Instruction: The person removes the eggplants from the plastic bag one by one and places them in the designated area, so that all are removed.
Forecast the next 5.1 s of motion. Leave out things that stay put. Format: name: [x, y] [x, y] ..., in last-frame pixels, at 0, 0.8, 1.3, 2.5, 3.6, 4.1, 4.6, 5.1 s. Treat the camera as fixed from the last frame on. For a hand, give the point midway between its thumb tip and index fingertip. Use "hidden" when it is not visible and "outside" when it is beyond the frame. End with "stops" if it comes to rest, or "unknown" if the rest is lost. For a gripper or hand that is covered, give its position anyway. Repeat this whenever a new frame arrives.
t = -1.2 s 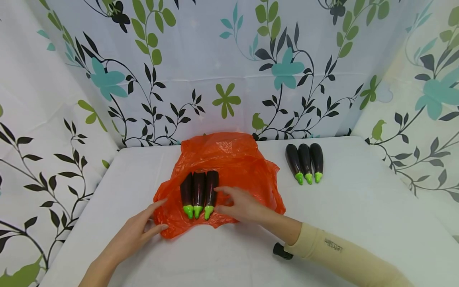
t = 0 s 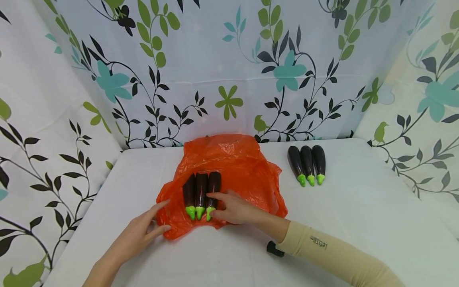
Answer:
dark purple eggplant: [213, 195] [223, 193] [228, 195] [281, 137] [335, 155] [332, 163] stops
right hand: [205, 205] [216, 200] [222, 202] [283, 149] [329, 155] [326, 163] stops

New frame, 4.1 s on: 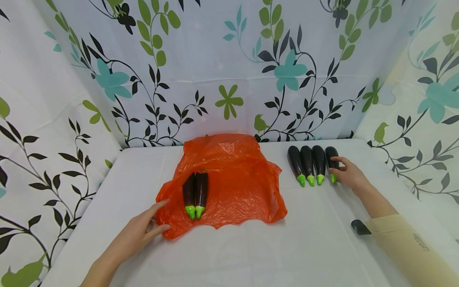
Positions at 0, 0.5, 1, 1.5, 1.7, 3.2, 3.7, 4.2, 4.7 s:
right hand: [326, 163] [325, 165] [326, 163] [327, 152] [321, 151] [227, 198] [210, 195] [199, 195] [196, 195]

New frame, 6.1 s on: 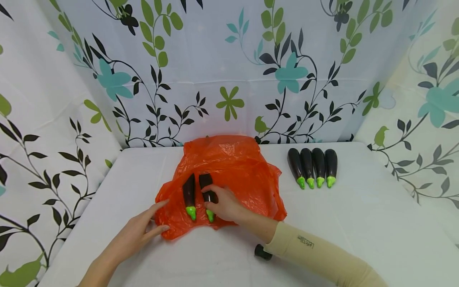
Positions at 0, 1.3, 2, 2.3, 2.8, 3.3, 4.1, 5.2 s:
dark purple eggplant: [209, 196] [234, 196] [288, 152] [299, 151] [312, 165] [314, 183] [309, 209] [309, 209]
right hand: [200, 198] [234, 208] [288, 164] [298, 159] [309, 169] [310, 185] [304, 211] [305, 203]

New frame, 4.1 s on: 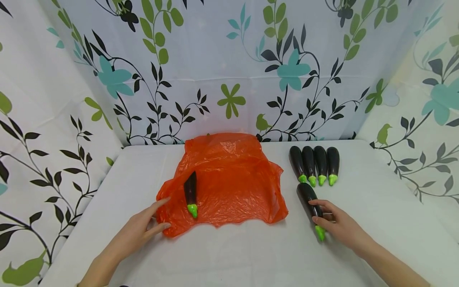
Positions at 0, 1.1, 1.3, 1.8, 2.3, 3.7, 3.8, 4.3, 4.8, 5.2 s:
right hand: [306, 210] [306, 202] [306, 194] [307, 172] [294, 166] [211, 188] [207, 191] [193, 196] [187, 197] [184, 198]

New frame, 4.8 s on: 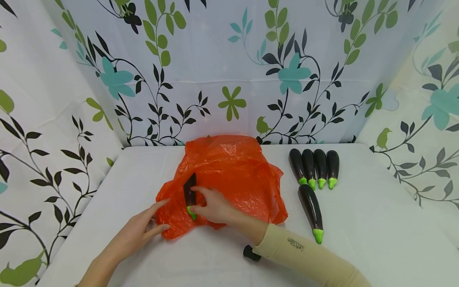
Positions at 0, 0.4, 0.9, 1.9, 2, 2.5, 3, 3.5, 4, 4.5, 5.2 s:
dark purple eggplant: [190, 196] [190, 196] [190, 196] [197, 190] [198, 190] [213, 195] [233, 193] [262, 184] [302, 166] [323, 171] [332, 197]
right hand: [187, 198] [183, 200] [182, 203] [188, 199] [189, 199] [206, 204] [229, 202] [262, 199] [300, 175] [320, 177] [326, 200]

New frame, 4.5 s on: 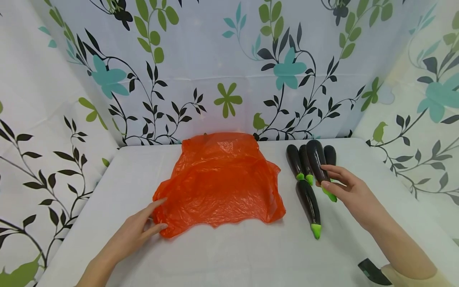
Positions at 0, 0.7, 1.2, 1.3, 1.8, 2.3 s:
dark purple eggplant: [320, 167] [329, 193] [329, 202] stops
right hand: [317, 174] [324, 196] [323, 206] stops

